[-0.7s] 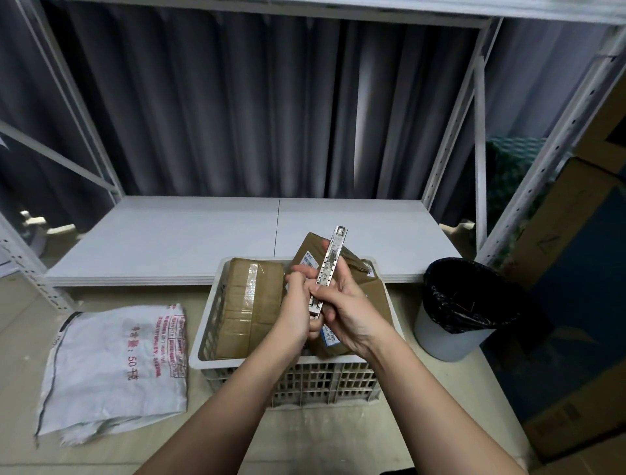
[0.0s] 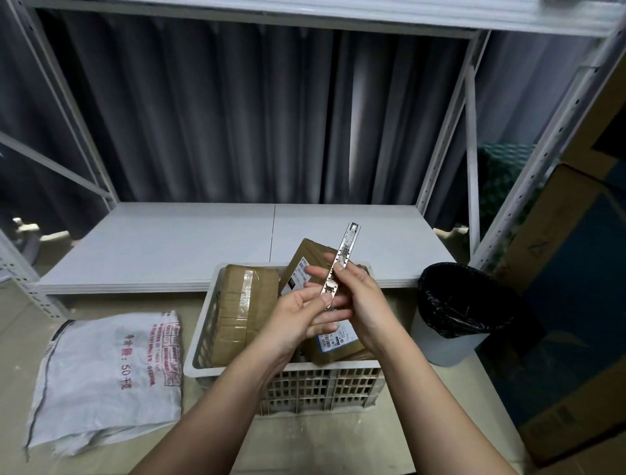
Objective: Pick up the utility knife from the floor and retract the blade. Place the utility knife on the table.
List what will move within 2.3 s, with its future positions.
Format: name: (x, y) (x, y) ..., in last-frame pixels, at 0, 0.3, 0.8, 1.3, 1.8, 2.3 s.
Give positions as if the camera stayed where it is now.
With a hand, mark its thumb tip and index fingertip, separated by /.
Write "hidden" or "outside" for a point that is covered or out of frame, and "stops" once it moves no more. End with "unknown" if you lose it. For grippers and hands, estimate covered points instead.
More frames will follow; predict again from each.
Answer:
silver metal utility knife: (340, 262) (339, 262) (374, 274) (396, 274) (381, 265) (377, 261)
left hand: (332, 291)/(343, 289) (328, 293)/(339, 288) (361, 306)/(367, 317) (393, 293)/(392, 273) (391, 273)/(387, 262) (383, 276)/(380, 260)
right hand: (332, 264)/(320, 253) (325, 275)/(316, 265) (357, 286)/(362, 292) (397, 279)/(394, 281) (384, 286)/(385, 284) (380, 278)/(380, 275)

